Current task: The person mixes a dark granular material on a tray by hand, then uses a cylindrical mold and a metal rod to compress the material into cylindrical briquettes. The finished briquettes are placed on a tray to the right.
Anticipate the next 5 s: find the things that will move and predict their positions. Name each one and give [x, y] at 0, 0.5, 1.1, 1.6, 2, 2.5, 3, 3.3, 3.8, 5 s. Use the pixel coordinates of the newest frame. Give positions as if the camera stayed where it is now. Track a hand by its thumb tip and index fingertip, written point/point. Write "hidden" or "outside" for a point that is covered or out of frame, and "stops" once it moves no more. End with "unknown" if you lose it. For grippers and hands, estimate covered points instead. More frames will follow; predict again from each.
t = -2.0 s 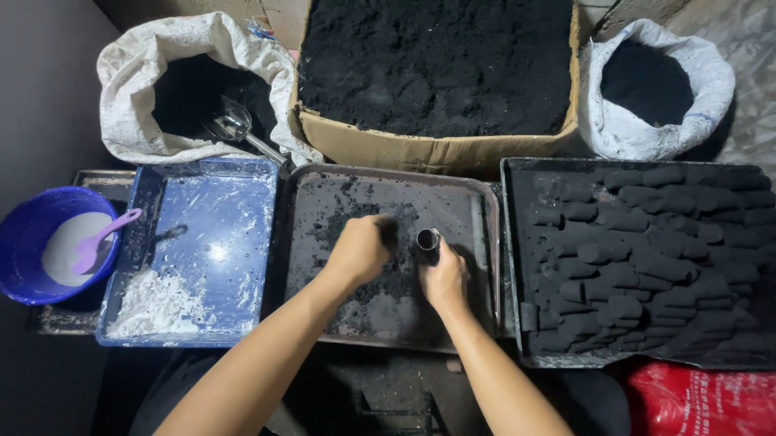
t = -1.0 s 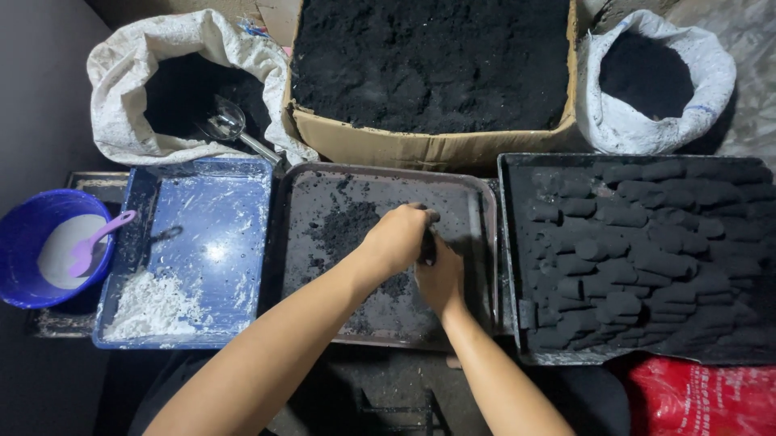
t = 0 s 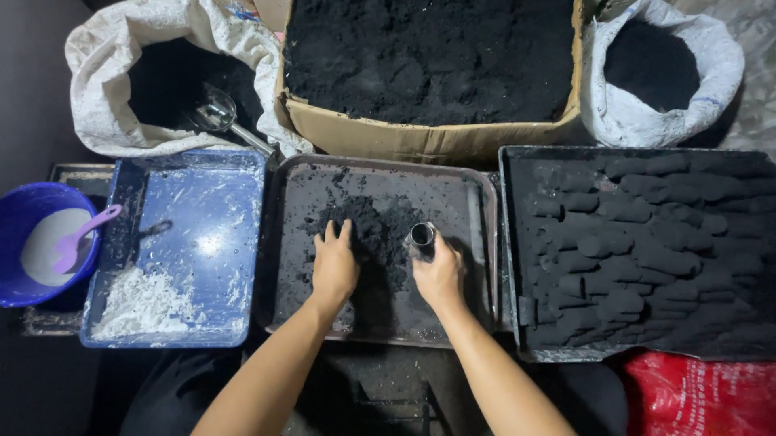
left hand: [352, 261]/[344, 225] [358, 245]/[368, 225] [404, 236]/[408, 230] [410, 236]/[427, 219] [391, 232]/[410, 200] [367, 255]/[382, 240] [365, 236]/[383, 216] [398, 239]/[411, 225] [401, 233]/[409, 224] [414, 225]/[417, 203]
right hand: [416, 252]/[428, 230] [417, 251]/[425, 233] [414, 254]/[423, 235] [416, 251]/[421, 246] [419, 252]/[423, 244] [416, 247]/[424, 231] [419, 251]/[423, 239] stops

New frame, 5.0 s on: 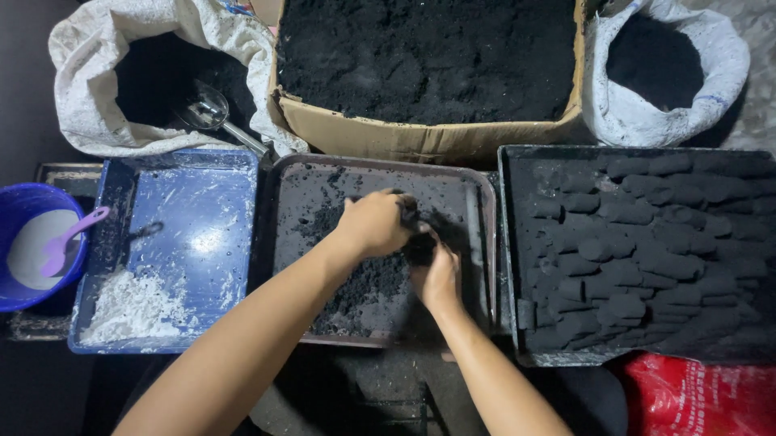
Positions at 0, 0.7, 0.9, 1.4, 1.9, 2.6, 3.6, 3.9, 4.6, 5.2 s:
left hand: [408, 229]/[412, 205] [412, 231]/[409, 222] [416, 221]/[414, 217] [402, 225]/[402, 213] [349, 281]/[353, 249] [396, 234]/[414, 218] [375, 264]/[377, 209] [360, 269]/[375, 240] [406, 240]/[423, 222] [407, 238]/[418, 227]
right hand: [412, 256]/[419, 240] [416, 255]/[415, 254] [417, 263]/[418, 261] [419, 257]/[417, 246] [412, 253]/[422, 241] [412, 255]/[416, 243] [412, 253]/[418, 237] [411, 254]/[422, 232] [413, 251]/[416, 238] [409, 256]/[422, 227]

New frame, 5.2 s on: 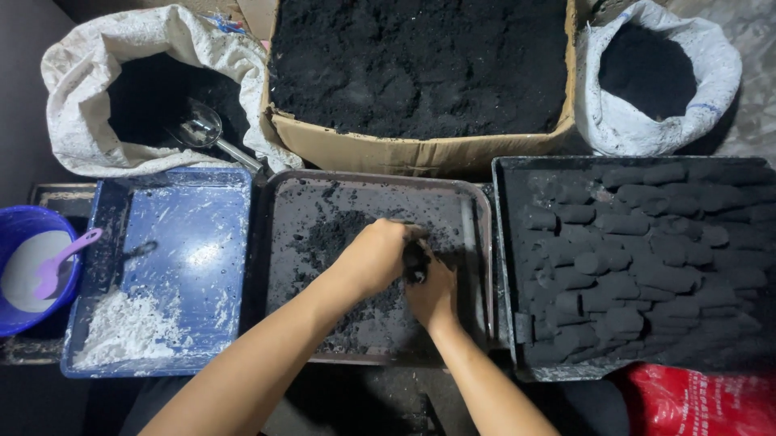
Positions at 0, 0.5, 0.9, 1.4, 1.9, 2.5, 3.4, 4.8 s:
cylindrical metal mold: [415, 264] [414, 263] [415, 267] [415, 258] [412, 270] [410, 272] [405, 275] [406, 281]
long gray metal rod: [473, 268] [473, 268] [473, 268] [473, 268] [473, 281] [479, 307] [507, 282] [463, 253]
left hand: [402, 256]/[412, 244] [418, 237]/[409, 230] [403, 248]/[400, 245] [419, 269]/[422, 237] [430, 274]/[423, 264] [432, 278]/[425, 271] [426, 276]/[420, 283] [418, 279]/[416, 279]
right hand: [405, 272]/[418, 242] [422, 279]/[427, 266] [407, 266]/[408, 252] [412, 271]/[413, 263] [460, 258]/[477, 239] [477, 255]/[485, 235] [530, 230]/[518, 283] [483, 229]/[483, 264]

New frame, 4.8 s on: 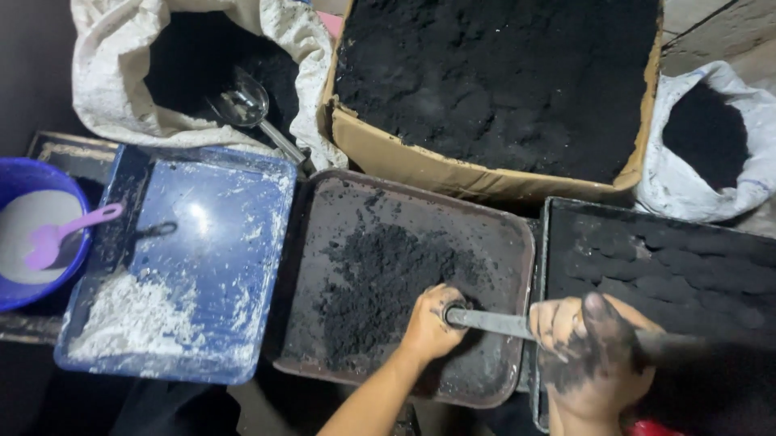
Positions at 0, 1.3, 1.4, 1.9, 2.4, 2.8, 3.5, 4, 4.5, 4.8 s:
long gray metal rod: [576, 335] [591, 412] [581, 413] [580, 307] [561, 301] [607, 348] [578, 351] [567, 296] [564, 347] [564, 418]
right hand: [603, 314]/[596, 352] [623, 415]/outside [600, 411]/outside [635, 306]/[594, 329] [625, 324]/[582, 341] [593, 343]/[608, 340] [548, 322]/[551, 361] [567, 326]/[585, 332] [597, 346]/[570, 383] [593, 426]/outside

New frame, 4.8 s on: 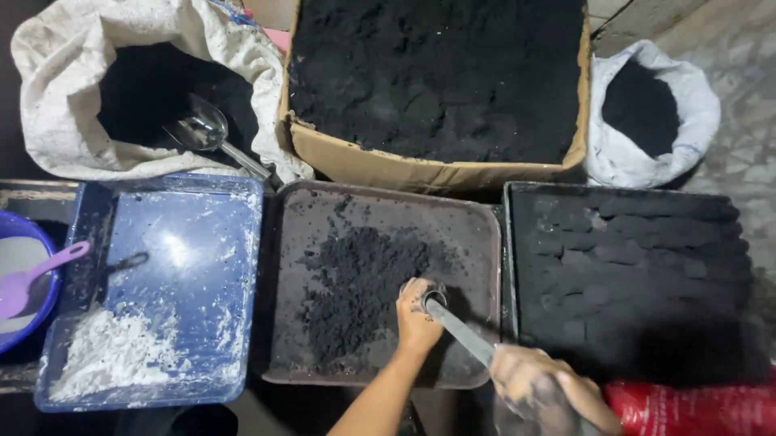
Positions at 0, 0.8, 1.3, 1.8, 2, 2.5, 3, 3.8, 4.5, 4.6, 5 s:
cylindrical metal mold: [430, 303] [432, 303] [431, 305] [430, 306] [429, 305] [433, 305] [463, 310] [449, 308] [429, 295] [429, 298] [435, 299]
long gray metal rod: [515, 373] [531, 320] [515, 267] [510, 341] [508, 366] [542, 338] [545, 321] [508, 325] [503, 320] [530, 328] [534, 328]
left hand: [435, 301]/[438, 303] [437, 300]/[439, 300] [446, 292]/[441, 299] [446, 300]/[438, 303] [439, 310]/[439, 306] [439, 310]/[438, 312] [489, 313]/[478, 317] [471, 306]/[444, 317] [439, 302]/[445, 288] [445, 306]/[447, 304] [451, 314]/[452, 299]
right hand: [544, 378]/[517, 410] [551, 290]/[524, 342] [495, 263]/[507, 292] [519, 329]/[507, 365] [502, 363]/[517, 357] [522, 324]/[521, 326] [511, 298]/[511, 331] [475, 308]/[466, 328] [481, 295]/[492, 310] [504, 300]/[510, 333] [504, 290]/[508, 345]

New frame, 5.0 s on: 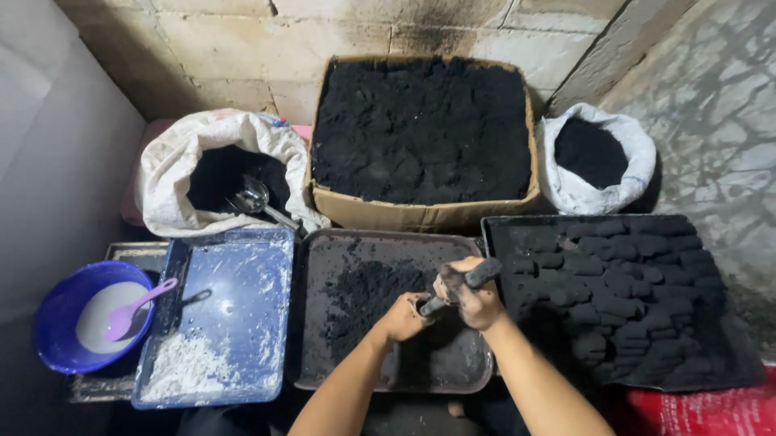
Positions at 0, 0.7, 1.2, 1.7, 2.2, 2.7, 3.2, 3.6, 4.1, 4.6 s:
long gray metal rod: [460, 287] [459, 274] [456, 290] [470, 279] [447, 274] [446, 280] [459, 291] [463, 285] [452, 272] [443, 301]
left hand: [439, 319]/[439, 308] [431, 306]/[428, 310] [434, 295]/[425, 309] [427, 302]/[426, 302] [431, 310]/[435, 303] [432, 300]/[420, 309] [431, 304]/[418, 314] [438, 309]/[435, 305] [430, 306]/[422, 310] [424, 307]/[420, 308]
right hand: [436, 264]/[447, 303] [437, 256]/[442, 287] [445, 288]/[448, 273] [460, 266]/[465, 257] [418, 261]/[440, 294] [424, 272]/[432, 289] [445, 276]/[457, 268] [443, 264]/[446, 263] [432, 265]/[440, 289] [433, 289]/[447, 280]

